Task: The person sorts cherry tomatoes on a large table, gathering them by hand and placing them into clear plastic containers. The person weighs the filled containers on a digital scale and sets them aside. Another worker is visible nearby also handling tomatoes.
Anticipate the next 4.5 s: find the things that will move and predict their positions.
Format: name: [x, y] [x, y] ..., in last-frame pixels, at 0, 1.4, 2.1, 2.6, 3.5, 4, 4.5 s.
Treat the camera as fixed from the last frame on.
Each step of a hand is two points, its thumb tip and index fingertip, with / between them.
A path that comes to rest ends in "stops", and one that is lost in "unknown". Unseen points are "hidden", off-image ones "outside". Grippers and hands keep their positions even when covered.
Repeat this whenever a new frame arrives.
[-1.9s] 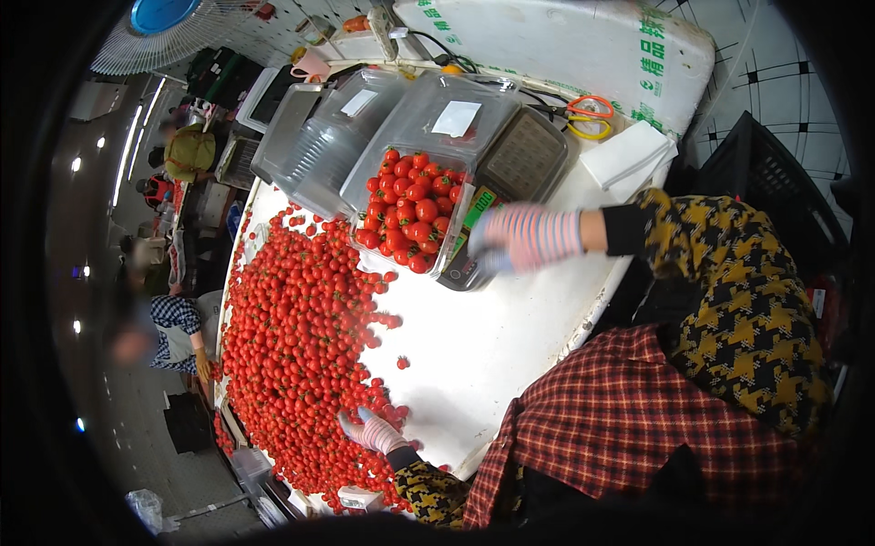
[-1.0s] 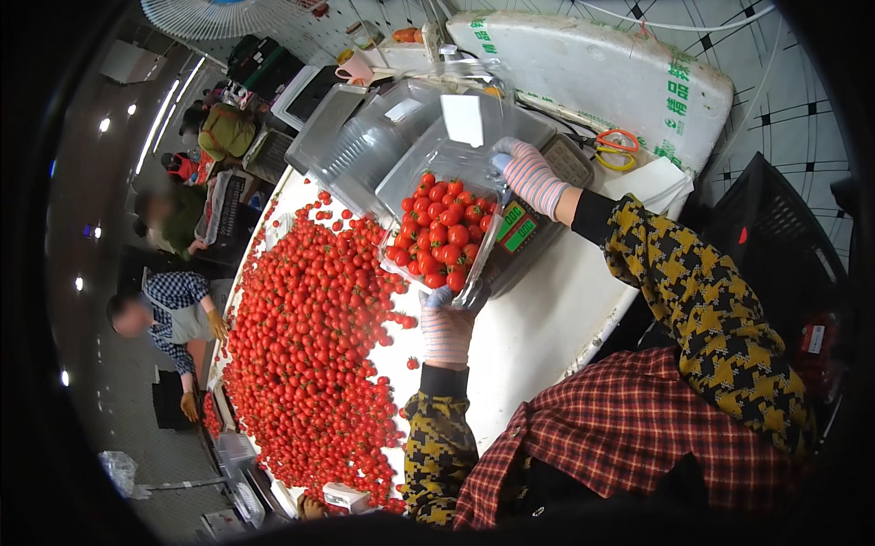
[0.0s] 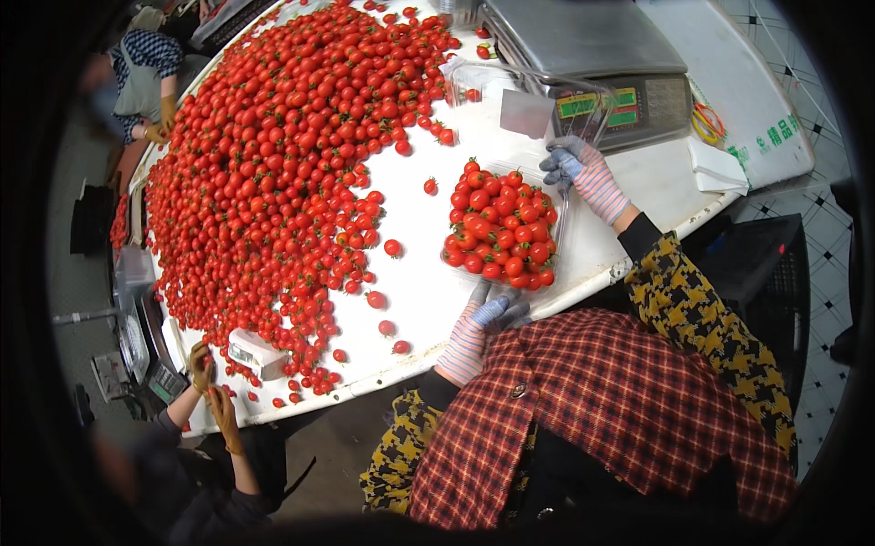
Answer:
clear plastic clamshell filled with tomatoes: [502, 225] [539, 202] [449, 203] [369, 206] stops
left hand: [503, 299]/[496, 269] [481, 246]/[456, 221] [436, 247]/[417, 235] [397, 352]/[392, 334] [356, 412]/[353, 398] [307, 309]/[315, 310] [372, 236]/[377, 234]
right hand: [555, 148]/[547, 146] [575, 244]/[569, 241] [526, 201]/[520, 185] [365, 276]/[374, 279] [273, 321]/[283, 325] [359, 370]/[369, 367] [460, 315]/[460, 313]

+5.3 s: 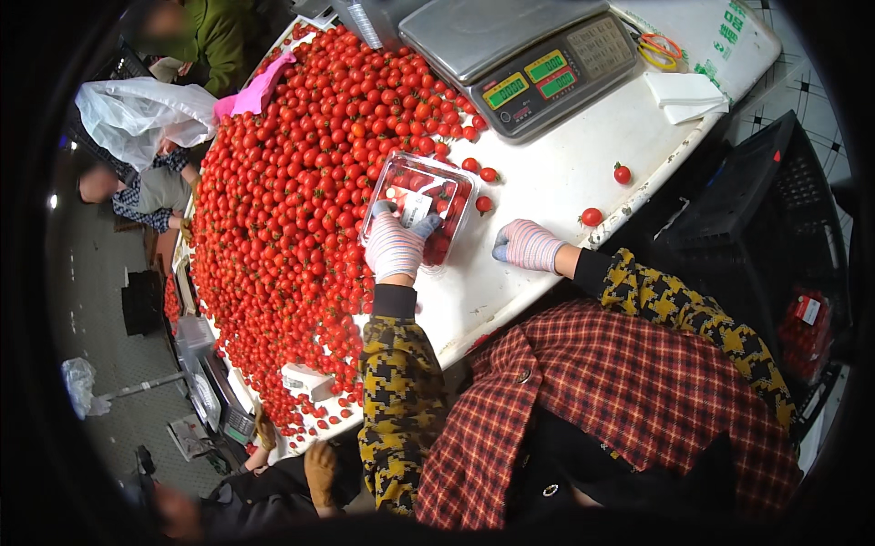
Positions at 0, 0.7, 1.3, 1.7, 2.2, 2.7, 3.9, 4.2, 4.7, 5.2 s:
clear plastic clamshell filled with tomatoes: [418, 209] [408, 209] [375, 225] [525, 273] [833, 266] [793, 299] hidden hidden hidden hidden
left hand: [433, 223]/[391, 207] [430, 176]/[409, 191] [367, 198]/[353, 189] [384, 228]/[377, 180] [791, 200]/[788, 172] [797, 272]/[781, 279] [431, 406]/[426, 394] [430, 403]/[422, 392] [422, 367]/[408, 349] [388, 388]/[359, 381]
right hand: [497, 253]/[501, 252] [444, 240]/[443, 231] [421, 213]/[437, 186] [489, 207]/[492, 165] [852, 266]/[848, 220] [811, 287]/[817, 268] [599, 194]/[596, 155] [513, 276]/[511, 242] [396, 245]/[385, 207] [355, 305]/[336, 278]

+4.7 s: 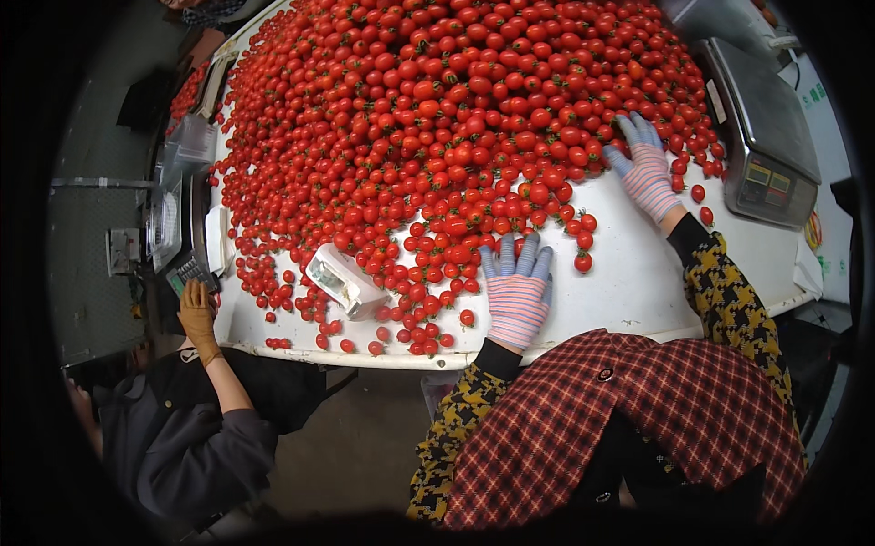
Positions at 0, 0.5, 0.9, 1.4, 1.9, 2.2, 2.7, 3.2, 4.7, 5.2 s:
left hand: [543, 283]/[541, 255] [492, 285]/[462, 256] [558, 274]/[542, 231] [548, 272]/[557, 248] [508, 281]/[499, 255] [554, 275]/[541, 236] [474, 275]/[455, 242] [558, 314]/[545, 273] [452, 296]/[432, 274] [527, 319]/[516, 299]
right hand: [598, 150]/[612, 114] [542, 171]/[541, 130] [572, 223]/[567, 180] [656, 205]/[671, 185] [619, 164]/[633, 137] [547, 246]/[535, 214] [580, 244]/[579, 210] [552, 243]/[542, 205] [667, 132]/[657, 111] [707, 7]/outside

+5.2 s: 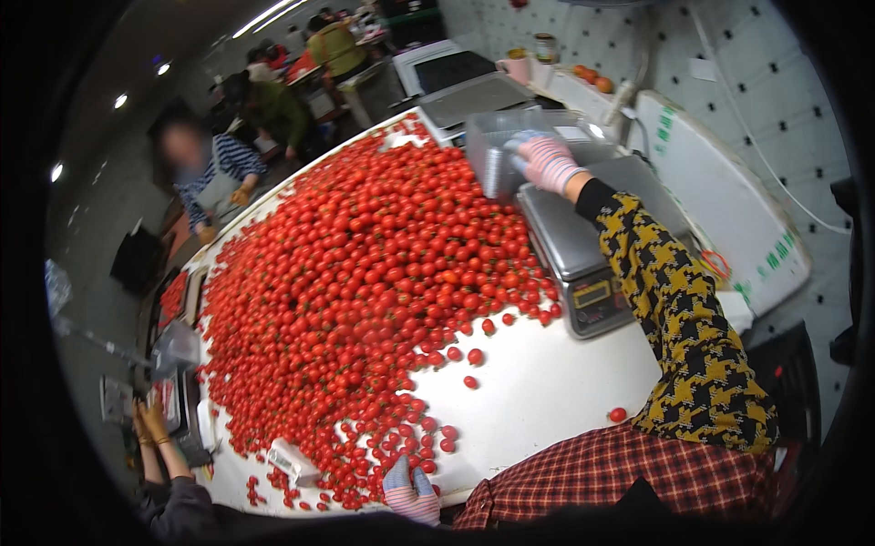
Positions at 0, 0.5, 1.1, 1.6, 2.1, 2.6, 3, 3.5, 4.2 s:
empty clear plastic clamshell: [526, 141] [531, 140] [535, 135] [517, 93] [431, 126] [447, 328] [436, 361] [515, 367] [495, 370]
left hand: [417, 471]/[403, 459] [427, 489]/[418, 479] [430, 486]/[424, 476] [435, 482]/[430, 473] [358, 440]/[321, 419] [373, 429]/[363, 374] [406, 412]/[389, 388] [461, 428]/[443, 402] [465, 434]/[454, 414]
right hand: [515, 160]/[511, 149] [520, 149]/[517, 148] [513, 132]/[509, 125] [531, 122]/[527, 112] [504, 169]/[477, 165] [493, 444]/[478, 443] [540, 440]/[536, 428] [577, 337]/[564, 309] [522, 326]/[524, 304]

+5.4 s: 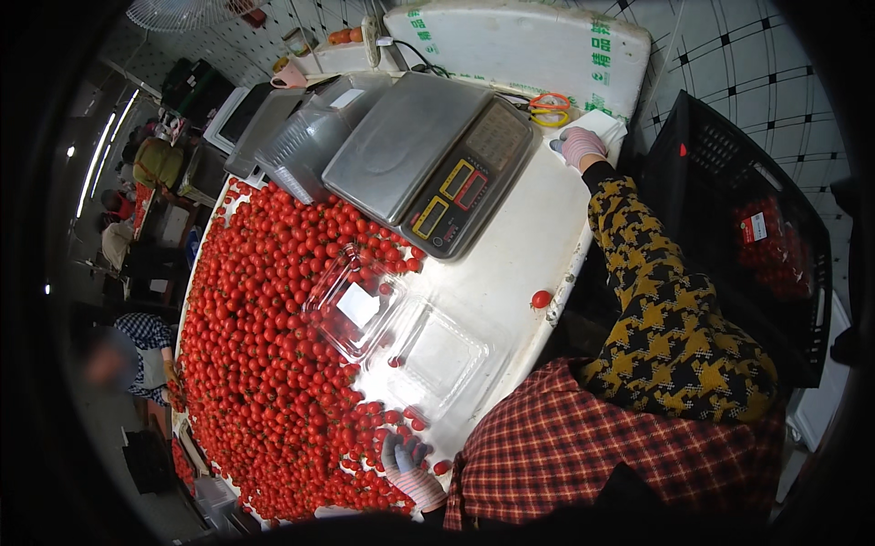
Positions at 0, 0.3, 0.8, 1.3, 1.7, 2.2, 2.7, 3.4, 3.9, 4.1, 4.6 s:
white paper liner: [591, 131] [593, 129] [412, 224] [390, 387] [391, 393] [391, 393] [394, 402] [399, 398] [393, 383] [387, 381] [416, 325]
white paper liner: hidden hidden hidden hidden hidden hidden [389, 411] [394, 406] [392, 399] [396, 399] [371, 416]
left hand: [397, 446]/[392, 435] [396, 444]/[392, 433] [399, 407]/[381, 391] [385, 415]/[392, 402] [391, 415]/[397, 410] [390, 413]/[391, 398] [395, 415]/[391, 396] [397, 410]/[393, 393] [402, 405]/[405, 394] [406, 405]/[408, 394] [371, 440]/[369, 426]
right hand: [558, 147]/[568, 142] [565, 139]/[575, 142] [432, 241]/[426, 236] [388, 392]/[383, 395] [389, 395]/[385, 399] [393, 402]/[393, 408] [399, 402]/[387, 403] [400, 399]/[394, 400] [408, 399]/[405, 395] [412, 396]/[408, 389] [426, 310]/[427, 306]

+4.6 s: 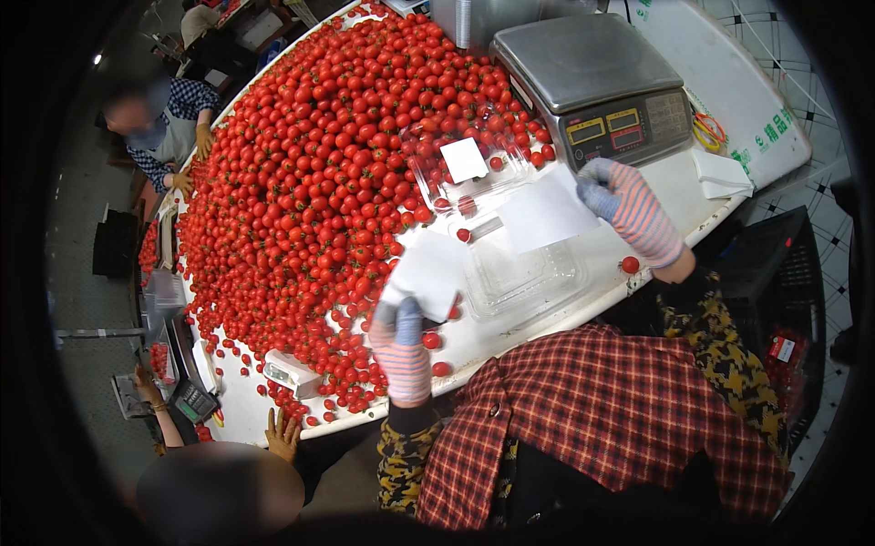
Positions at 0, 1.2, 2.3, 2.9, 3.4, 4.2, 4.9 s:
white paper liner: [545, 209] [505, 256] [506, 260] [507, 252] [502, 239] stops
white paper liner: [425, 274] [430, 296] [406, 305] [428, 294] [432, 286] [488, 297] [523, 271]
left hand: [409, 300]/[413, 285] [434, 299]/[437, 308] [396, 309]/[399, 298] [424, 301]/[429, 301] [431, 293]/[435, 290] [480, 318]/[485, 306] [485, 291]/[438, 260]
right hand: [569, 200]/[566, 199] [486, 275]/[482, 260] [509, 253]/[495, 236] [516, 261]/[495, 224] [516, 251]/[497, 210] [505, 296]/[468, 221] [636, 162]/[649, 123]

